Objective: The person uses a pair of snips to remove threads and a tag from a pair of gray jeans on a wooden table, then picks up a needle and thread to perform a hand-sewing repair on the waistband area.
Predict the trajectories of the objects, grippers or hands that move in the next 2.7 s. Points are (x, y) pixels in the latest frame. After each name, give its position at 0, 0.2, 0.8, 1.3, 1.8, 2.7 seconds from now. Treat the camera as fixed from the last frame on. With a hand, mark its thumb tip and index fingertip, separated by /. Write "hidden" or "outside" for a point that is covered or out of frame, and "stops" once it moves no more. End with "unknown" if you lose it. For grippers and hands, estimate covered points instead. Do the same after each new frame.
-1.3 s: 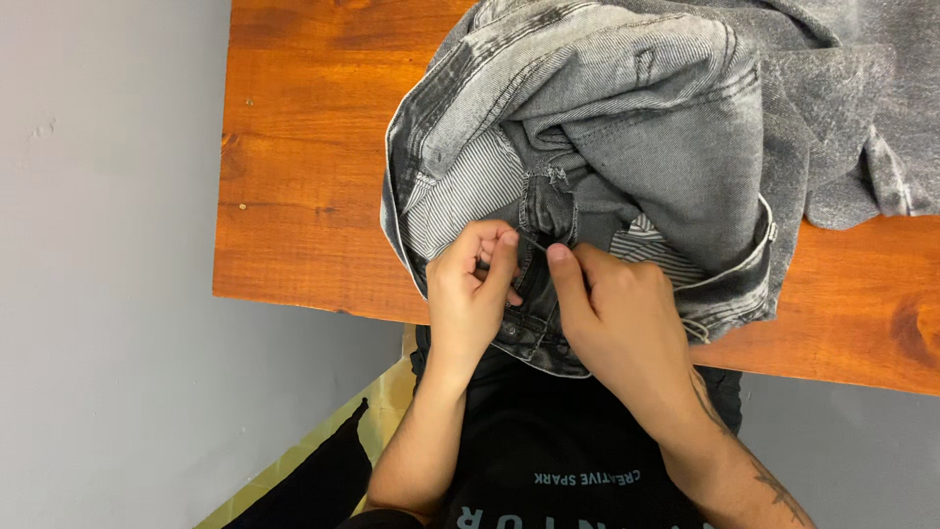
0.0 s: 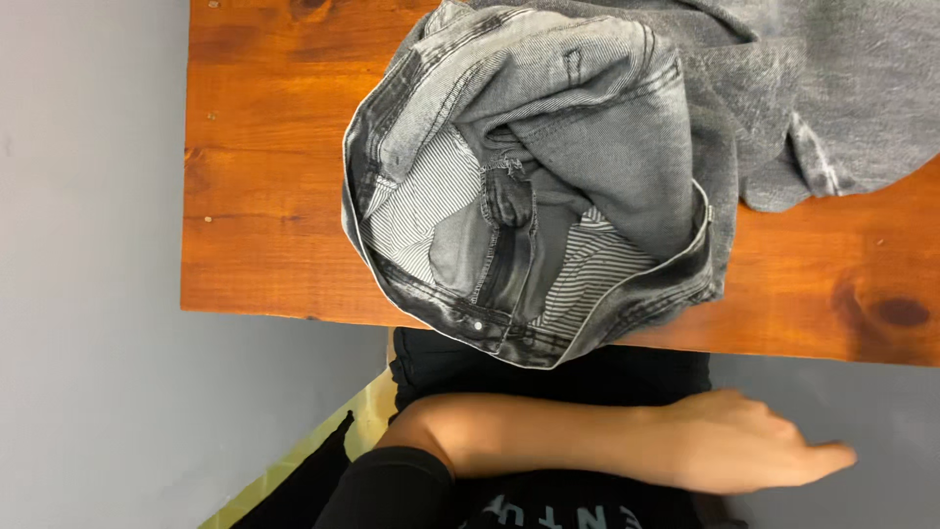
blue-handled thread snips: hidden (827, 339) (585, 278) (553, 253) (547, 214) (537, 252)
left hand: (758, 466)/(815, 472) (665, 389)/(659, 372) (503, 253)/(498, 257) (462, 256)/(471, 267) (509, 251)/(504, 245) (475, 259)/(480, 270)

